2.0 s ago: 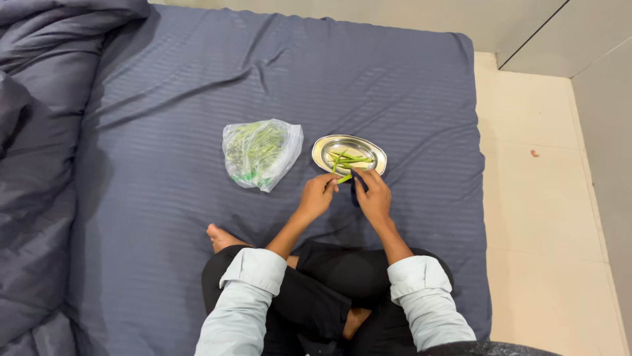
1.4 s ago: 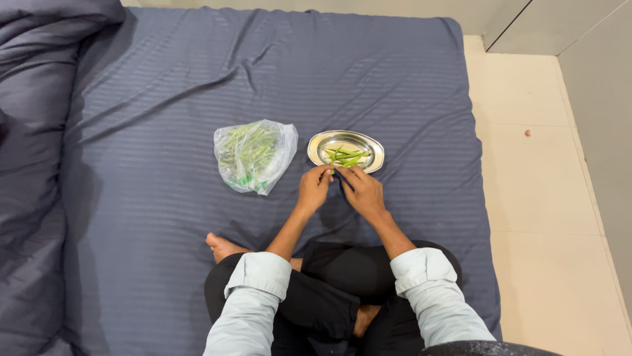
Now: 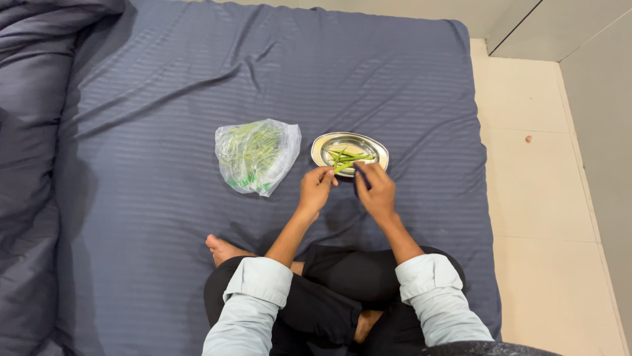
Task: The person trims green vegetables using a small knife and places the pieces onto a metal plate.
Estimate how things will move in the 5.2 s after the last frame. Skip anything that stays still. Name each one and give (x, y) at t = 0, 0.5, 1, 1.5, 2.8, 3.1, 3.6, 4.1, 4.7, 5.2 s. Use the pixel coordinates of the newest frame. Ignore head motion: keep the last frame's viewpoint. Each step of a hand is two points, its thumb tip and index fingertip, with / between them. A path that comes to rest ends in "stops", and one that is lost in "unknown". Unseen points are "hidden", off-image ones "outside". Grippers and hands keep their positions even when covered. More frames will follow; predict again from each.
dark blue cloth: (361, 179) (346, 182) (358, 182) (365, 178) (370, 177) (346, 189) (358, 183) (373, 171) (383, 179) (376, 182)
plastic bag of green beans: (257, 155) (257, 155) (257, 155) (257, 155) (257, 155) (257, 155) (257, 155) (257, 155) (274, 162) (267, 155)
green bean: (343, 167) (341, 173) (343, 171) (348, 170) (348, 171) (337, 179) (343, 177) (347, 166) (362, 161) (362, 161)
left hand: (332, 172)/(337, 171) (338, 175)/(346, 172) (338, 173)/(345, 172) (337, 174)/(345, 172) (336, 181)/(342, 174) (334, 180)/(337, 177) (333, 179)/(338, 177) (324, 169)/(327, 165) (251, 164)/(259, 153) (236, 157)/(236, 148)
right hand: (357, 172)/(357, 160) (347, 184)/(343, 170) (354, 176)/(351, 163) (357, 172)/(360, 161) (365, 173)/(366, 162) (346, 190)/(340, 175) (353, 179)/(350, 168) (368, 166)/(371, 156) (378, 172)/(380, 161) (370, 177)/(370, 166)

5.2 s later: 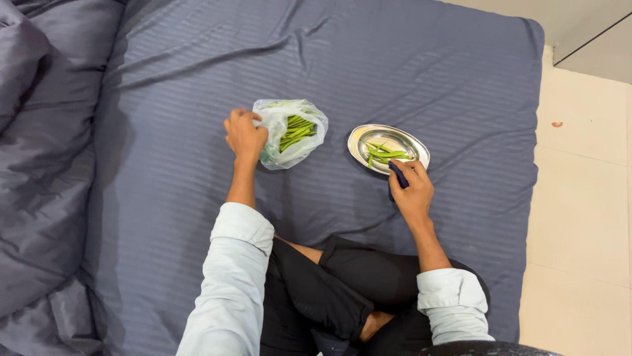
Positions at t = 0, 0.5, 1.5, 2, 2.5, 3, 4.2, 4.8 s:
dark blue cloth: (397, 177) (393, 178) (391, 179) (391, 179) (391, 180) (391, 179) (378, 182) (392, 182)
left hand: (258, 129)/(259, 120) (295, 140)/(292, 132) (292, 151)/(287, 139) (288, 146)/(288, 138) (291, 140)/(290, 138) (287, 132)/(287, 132) (363, 172)/(367, 168) (364, 175)/(370, 173)
right hand: (392, 171)/(394, 159) (388, 173)/(389, 161) (387, 173)/(388, 162) (386, 174)/(386, 162) (385, 175)/(385, 163) (386, 175)/(386, 163) (375, 181)/(374, 166) (387, 172)/(389, 163)

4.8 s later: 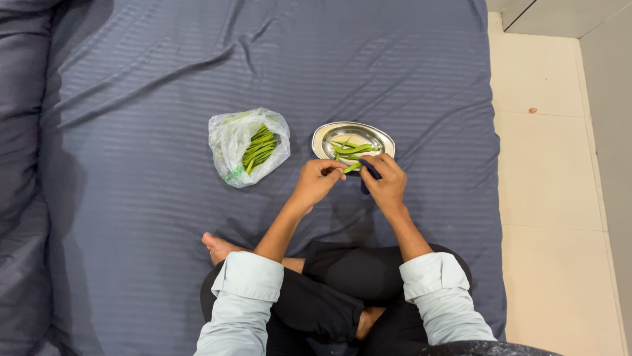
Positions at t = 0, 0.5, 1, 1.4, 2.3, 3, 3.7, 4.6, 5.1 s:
dark blue cloth: (369, 173) (376, 168) (364, 173) (370, 171) (354, 179) (362, 175) (359, 177) (363, 175) (369, 172)
right hand: (362, 164)/(363, 155) (370, 160)/(372, 148) (362, 167)/(358, 154) (368, 163)/(371, 150) (352, 176)/(349, 164) (356, 174)/(356, 163) (357, 174)/(351, 164) (353, 174)/(356, 161) (364, 165)/(364, 152)

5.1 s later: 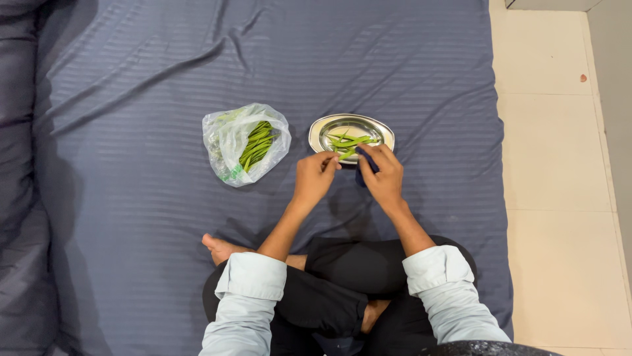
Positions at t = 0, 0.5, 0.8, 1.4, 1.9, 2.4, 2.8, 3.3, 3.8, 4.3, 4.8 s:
dark blue cloth: (366, 163) (357, 165) (364, 164) (361, 166) (350, 166) (358, 166) (359, 167) (359, 167) (365, 164) (367, 164) (351, 172)
right hand: (360, 156)/(360, 142) (353, 163)/(349, 149) (360, 157)/(358, 143) (354, 161)/(355, 152) (350, 168)/(349, 158) (355, 161)/(354, 150) (354, 163)/(352, 151) (354, 163)/(352, 152) (357, 159)/(360, 151) (361, 156)/(363, 145) (349, 170)/(342, 157)

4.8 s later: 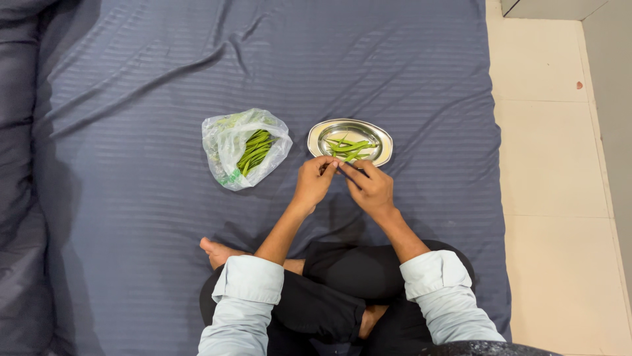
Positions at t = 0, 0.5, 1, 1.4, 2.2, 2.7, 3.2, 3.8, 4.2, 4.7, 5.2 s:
dark blue cloth: (350, 177) (355, 175) (365, 168) (367, 168) (356, 173) (361, 169) (364, 169) (356, 175) (358, 172) (378, 159) (380, 170)
green bean: (339, 164) (340, 169) (347, 165) (349, 165) (344, 165) (346, 164) (348, 163) (343, 165) (345, 161) (350, 150) (359, 152)
left hand: (336, 163)/(341, 162) (336, 163)/(342, 162) (338, 164)/(344, 163) (343, 171)/(342, 163) (338, 163)/(343, 162) (339, 163)/(343, 162) (342, 167)/(343, 161) (340, 162)/(344, 160) (339, 162)/(345, 160) (326, 152)/(327, 148) (306, 152)/(306, 143)
right hand: (348, 175)/(342, 162) (351, 171)/(346, 160) (358, 164)/(359, 154) (362, 164)/(363, 154) (353, 169)/(348, 156) (354, 164)/(355, 153) (358, 164)/(360, 154) (351, 171)/(347, 158) (354, 168)/(351, 155) (373, 155)/(375, 145) (377, 155)/(376, 145)

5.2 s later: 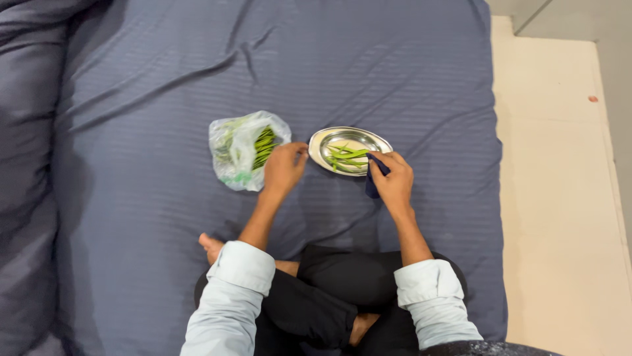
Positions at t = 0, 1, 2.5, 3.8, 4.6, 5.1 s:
dark blue cloth: (375, 174) (362, 185) (295, 143) (302, 156) (341, 199) (364, 186)
plastic bag of green beans: (249, 149) (261, 138) (253, 137) (259, 147) (255, 153) (255, 153)
left hand: (304, 155)/(304, 146) (227, 135)/(227, 127) (235, 149)/(226, 124) (235, 160)/(225, 144) (241, 144)/(238, 133) (241, 155)/(238, 151)
right hand: (372, 160)/(372, 150) (360, 173)/(356, 167) (276, 145)/(270, 102) (283, 162)/(282, 119) (324, 190)/(326, 170) (365, 161)/(361, 154)

